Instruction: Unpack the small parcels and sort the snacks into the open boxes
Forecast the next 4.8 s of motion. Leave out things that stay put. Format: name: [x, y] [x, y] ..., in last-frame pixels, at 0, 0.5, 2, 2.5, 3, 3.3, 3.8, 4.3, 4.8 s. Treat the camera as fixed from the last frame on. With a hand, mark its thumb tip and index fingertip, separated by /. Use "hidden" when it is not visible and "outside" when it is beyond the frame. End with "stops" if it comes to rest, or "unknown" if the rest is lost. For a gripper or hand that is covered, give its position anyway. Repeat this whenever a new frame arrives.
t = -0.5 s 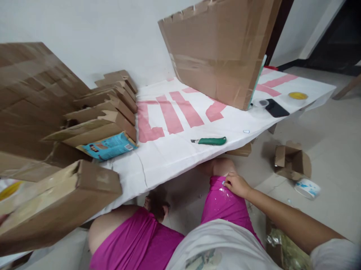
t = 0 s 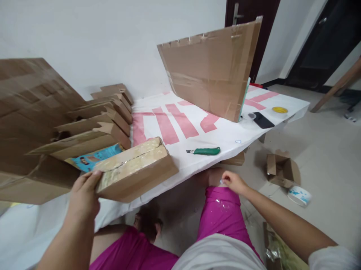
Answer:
small taped cardboard parcel: hidden hidden [165, 161] [165, 161] [163, 161] [168, 164] stops
green utility knife: [204, 151] [204, 151] [204, 151] [204, 151] [204, 151] [199, 152] [178, 121] [110, 158] [144, 151]
right hand: [225, 179]/[223, 179] [239, 141]/[240, 142] unknown

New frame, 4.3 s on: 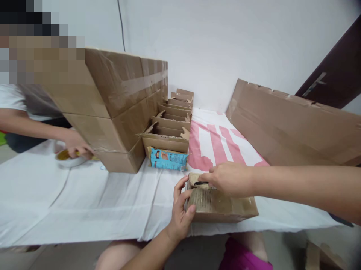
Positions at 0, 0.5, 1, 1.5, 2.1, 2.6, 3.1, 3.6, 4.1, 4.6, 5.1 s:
green utility knife: [205, 182] [231, 189] [217, 182] [232, 190] [214, 190] [246, 191] [234, 187] [245, 185] [262, 204] [275, 216] [275, 216]
left hand: [193, 207]/[197, 192] [193, 203]/[196, 192] [194, 203]/[197, 192] [193, 203]/[197, 193] [195, 203]/[201, 193] [195, 203]/[201, 191] [196, 205]/[204, 193] [197, 205]/[205, 192] [196, 206]/[204, 193] [199, 210]/[204, 202] [199, 197]/[201, 201]
right hand: [218, 186]/[201, 182] [241, 188]/[227, 188] [229, 183]/[218, 183] [243, 189]/[233, 190] [224, 190]/[218, 191] [255, 189]/[248, 193] [242, 188]/[233, 189] [253, 184]/[244, 185] [257, 201]/[250, 198] [251, 223]/[239, 188] [234, 219]/[226, 219]

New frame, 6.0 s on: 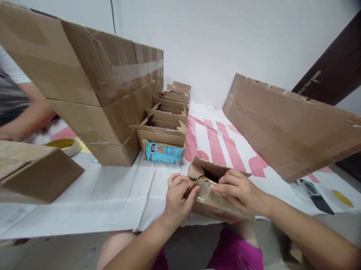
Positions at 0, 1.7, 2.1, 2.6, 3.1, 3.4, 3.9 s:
small taped cardboard parcel: [217, 195] [222, 199] [222, 194] [223, 195] [221, 195] [202, 186] hidden
yellow snack box: [209, 181] [209, 181] [209, 181] [226, 195] [221, 197] [227, 176] [222, 190]
left hand: [196, 185]/[194, 194] [197, 198]/[195, 201] [200, 208]/[196, 170] [201, 213]/[190, 167] [195, 208]/[184, 166] [180, 201]/[164, 157] unknown
right hand: [225, 192]/[212, 188] [256, 267]/[242, 242] [264, 213]/[266, 219] [233, 201]/[228, 184] [232, 200]/[224, 181] [245, 186]/[244, 166] [232, 196]/[233, 180]

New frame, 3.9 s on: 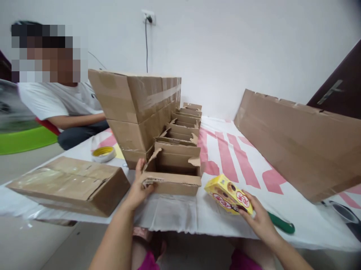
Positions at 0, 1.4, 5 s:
yellow snack box: [228, 195] [247, 168] [183, 159]
right hand: [242, 208]/[243, 191] [257, 180]/[257, 168] unknown

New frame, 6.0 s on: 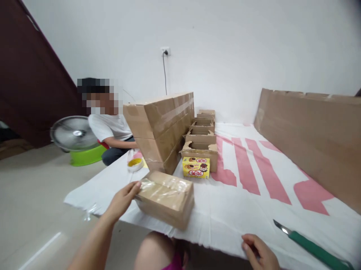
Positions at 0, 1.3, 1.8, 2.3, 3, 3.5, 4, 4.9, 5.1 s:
small taped cardboard parcel: [165, 198] [222, 203] [221, 204] [219, 207] [221, 204] stops
green utility knife: [310, 247] [310, 247] [310, 247] [310, 247] [310, 247] [310, 247] [298, 240] [207, 191] [209, 193]
left hand: [141, 182]/[142, 186] [195, 190]/[196, 188] [197, 196]/[198, 194] [196, 192]/[197, 195] [200, 197]/[195, 200] [200, 196]/[197, 200] [200, 194]/[197, 199] [199, 194]/[197, 199] [198, 192]/[197, 198]
right hand: [245, 243]/[243, 240] [250, 227]/[257, 207] [239, 221]/[243, 196] [227, 226]/[231, 203] [224, 228]/[228, 205] [228, 229]/[228, 203] [298, 244]/[293, 231] [215, 191]/[206, 189] [216, 193]/[206, 191]

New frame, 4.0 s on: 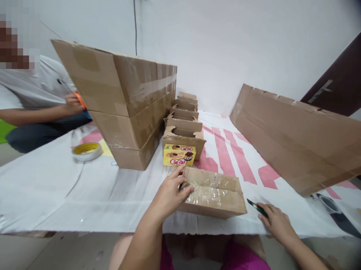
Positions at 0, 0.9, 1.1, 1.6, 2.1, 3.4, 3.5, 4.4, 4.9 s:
green utility knife: [261, 210] [201, 182] [203, 184] [216, 185] [218, 169] [256, 205] [254, 203] hidden hidden
left hand: [192, 186]/[188, 191] [190, 186]/[188, 192] [189, 184]/[188, 190] [190, 183]/[188, 190] [192, 182]/[193, 186] [192, 184]/[192, 182] stops
right hand: [260, 213]/[257, 204] [208, 181]/[196, 180] [209, 183]/[197, 182] [223, 184]/[213, 185] [227, 173]/[216, 168] [255, 206]/[249, 200] [253, 202]/[249, 198] [221, 187]/[214, 184] [222, 186]/[216, 181]

